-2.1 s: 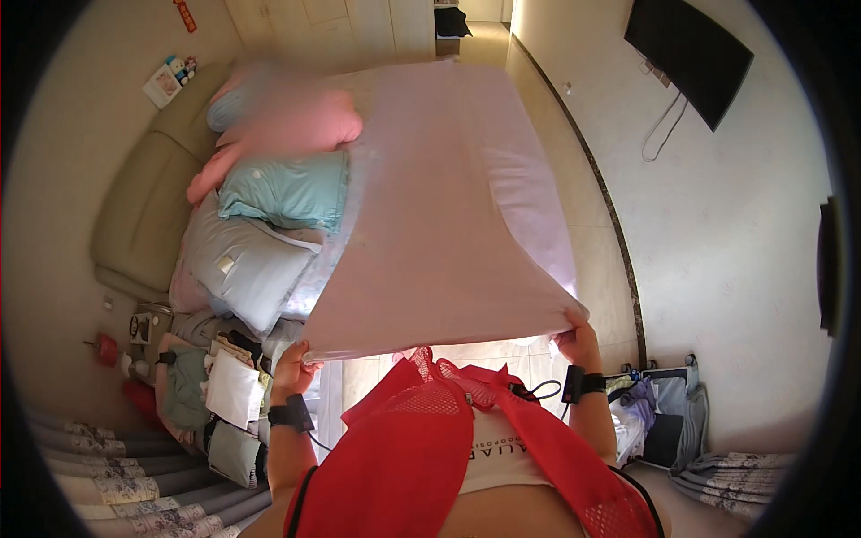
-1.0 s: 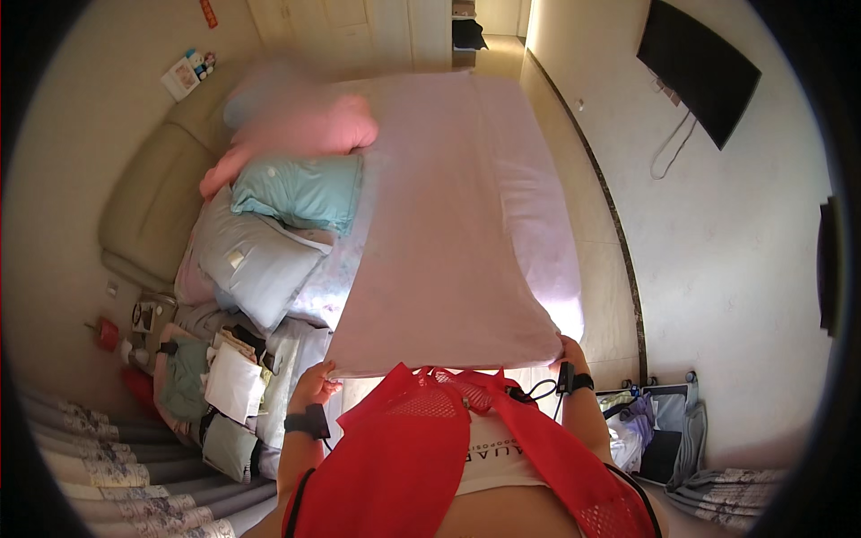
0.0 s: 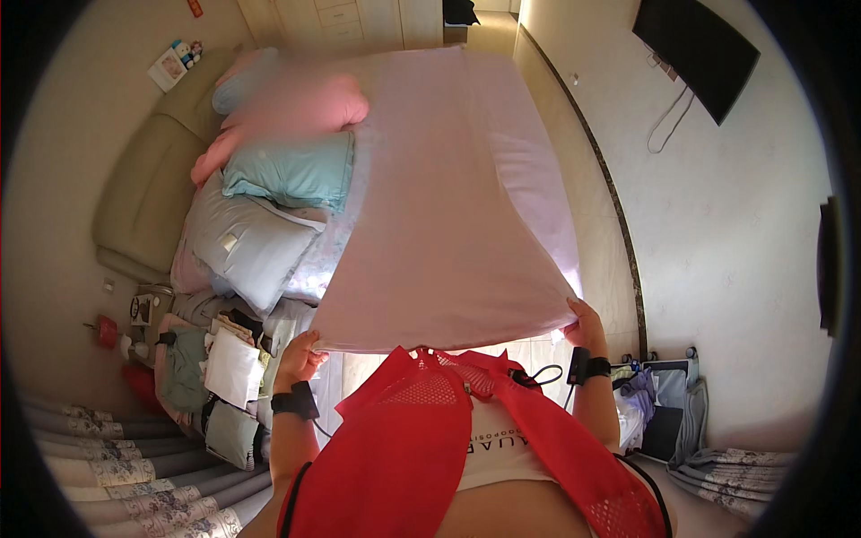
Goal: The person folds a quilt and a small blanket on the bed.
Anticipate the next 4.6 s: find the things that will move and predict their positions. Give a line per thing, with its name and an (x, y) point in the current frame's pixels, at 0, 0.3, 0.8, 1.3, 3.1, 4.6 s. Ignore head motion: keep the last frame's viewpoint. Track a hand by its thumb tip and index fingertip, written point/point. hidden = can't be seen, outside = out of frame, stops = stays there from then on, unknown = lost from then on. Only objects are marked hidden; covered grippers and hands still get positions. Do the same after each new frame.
pink floral blanket: (433, 222) (436, 225) (438, 230) (439, 230) (452, 210) (434, 162)
left hand: (316, 331)/(322, 335) (316, 339)/(320, 342) (304, 352)/(312, 355) (318, 356)/(318, 363) (379, 285)/(371, 283) (349, 240)/(350, 244)
right hand: (571, 300)/(565, 300) (570, 316)/(564, 314) (579, 324)/(572, 322) (568, 330)/(562, 331) (526, 290)/(539, 283) (530, 212)/(531, 213)

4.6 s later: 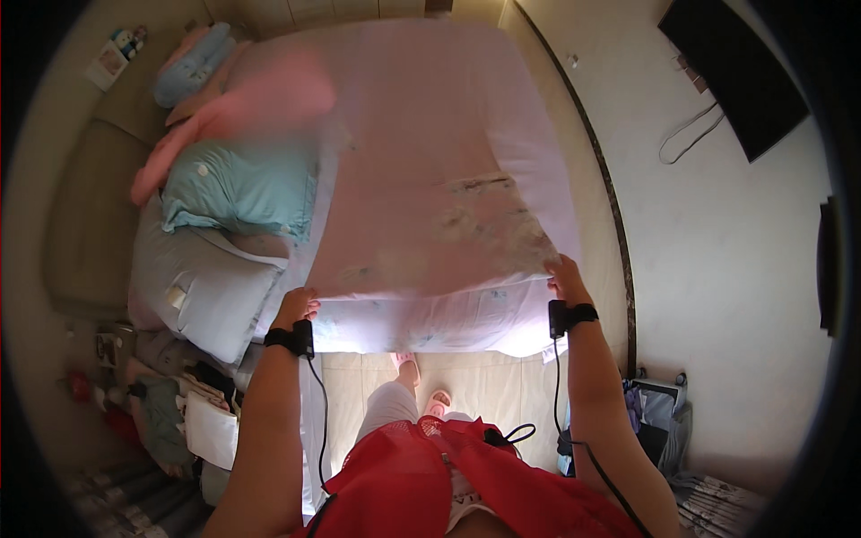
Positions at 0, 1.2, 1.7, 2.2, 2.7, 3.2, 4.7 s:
pink floral blanket: (420, 182) (433, 259) (435, 285) (428, 273) (424, 214) (415, 213) (422, 227)
left hand: (316, 294)/(318, 297) (279, 391)/(285, 392) (323, 432)/(325, 436) (322, 430)/(325, 434) (294, 305)/(292, 314) (319, 255)/(322, 257) (368, 209)/(365, 205)
right hand: (546, 262)/(544, 261) (597, 348)/(598, 350) (557, 388)/(561, 387) (554, 388)/(556, 392) (563, 285)/(564, 290) (508, 260)/(508, 264) (503, 311)/(519, 301)

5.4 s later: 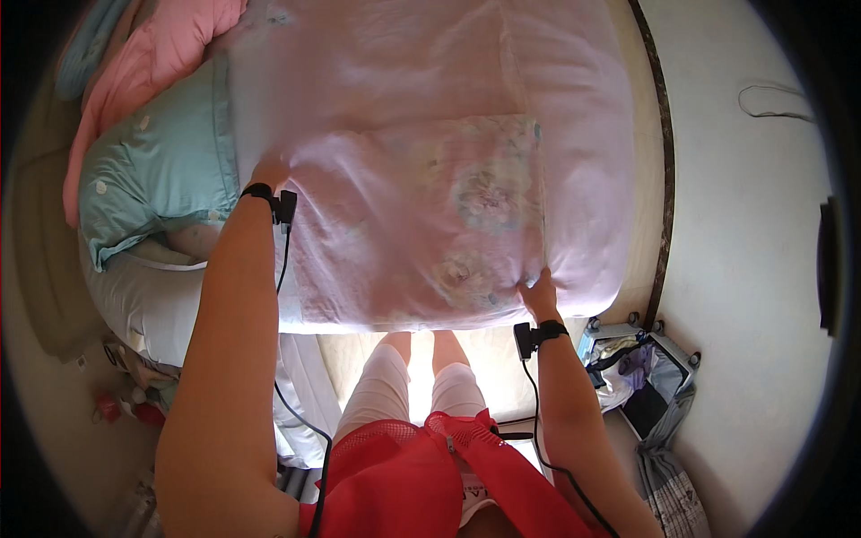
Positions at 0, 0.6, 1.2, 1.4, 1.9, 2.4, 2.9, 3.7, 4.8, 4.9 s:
pink floral blanket: (410, 161) (403, 154) (416, 161) (401, 164) (393, 156) (398, 189) (405, 299) (406, 363) (403, 201) (403, 201)
left hand: (296, 154)/(284, 143) (419, 129)/(413, 114) (337, 281)/(309, 267) (311, 315)/(288, 310) (308, 309)/(311, 312) (265, 346)/(275, 336) (309, 404)/(314, 401) (302, 439)/(309, 429) (275, 285)/(283, 277) (288, 296)/(295, 292)
right hand: (519, 285)/(547, 265) (511, 280)/(539, 261) (523, 287)/(551, 266) (516, 283)/(540, 260) (532, 281)/(535, 268) (597, 333)/(597, 321) (559, 395)/(556, 393) (559, 438)/(557, 433) (563, 270)/(565, 263) (556, 279)/(558, 271)

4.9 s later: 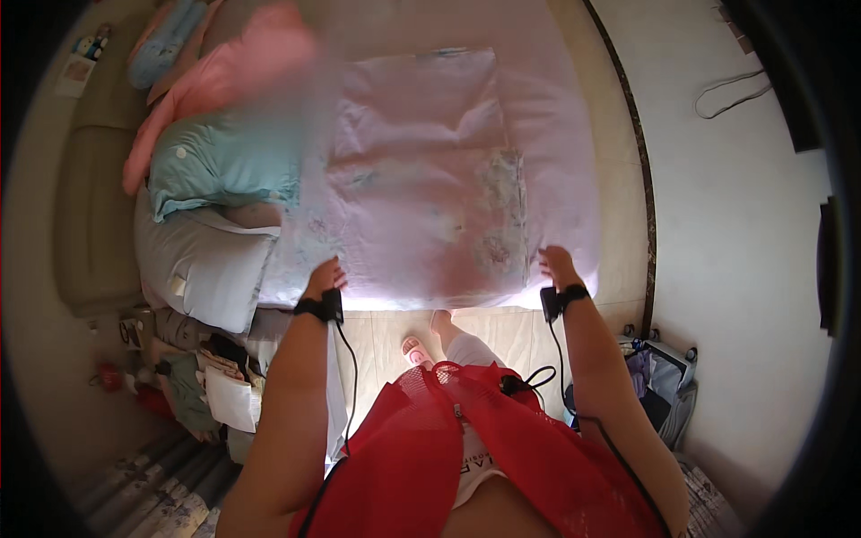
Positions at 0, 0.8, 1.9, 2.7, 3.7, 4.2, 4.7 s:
pink floral blanket: (424, 183) (435, 185) (418, 190) (419, 276) (429, 192) stops
left hand: (334, 254)/(336, 260) (348, 289)/(352, 296) (298, 269)/(299, 266) (310, 335)/(311, 334) (344, 311)/(346, 314) (355, 290)/(357, 292) (355, 284)/(358, 290)
right hand: (541, 250)/(544, 249) (512, 287)/(515, 283) (569, 282)/(563, 276) (555, 342)/(551, 338) (523, 259)/(532, 256) (501, 248)/(512, 246) (514, 265)/(522, 266)

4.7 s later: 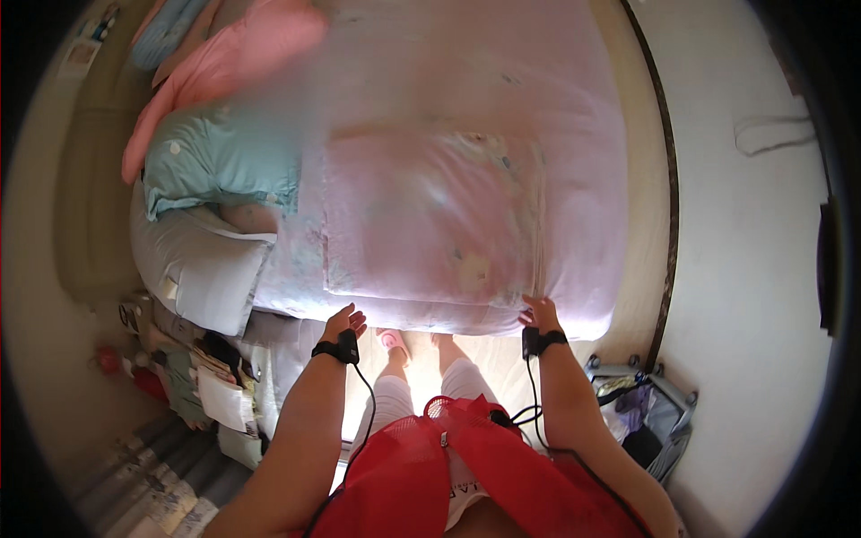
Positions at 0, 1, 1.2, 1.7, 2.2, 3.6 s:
pink floral blanket: (433, 215) (429, 225) (431, 269) (424, 256) (430, 247) (428, 248)
left hand: (352, 304)/(355, 308) (316, 275)/(321, 269) (327, 326)/(331, 321) (306, 259)/(314, 260) (409, 286)/(395, 235) (368, 269)/(333, 244)
right hand: (524, 298)/(533, 297) (549, 293)/(546, 282) (542, 336)/(539, 330) (565, 270)/(554, 265) (490, 281)/(509, 231) (506, 258)/(548, 225)

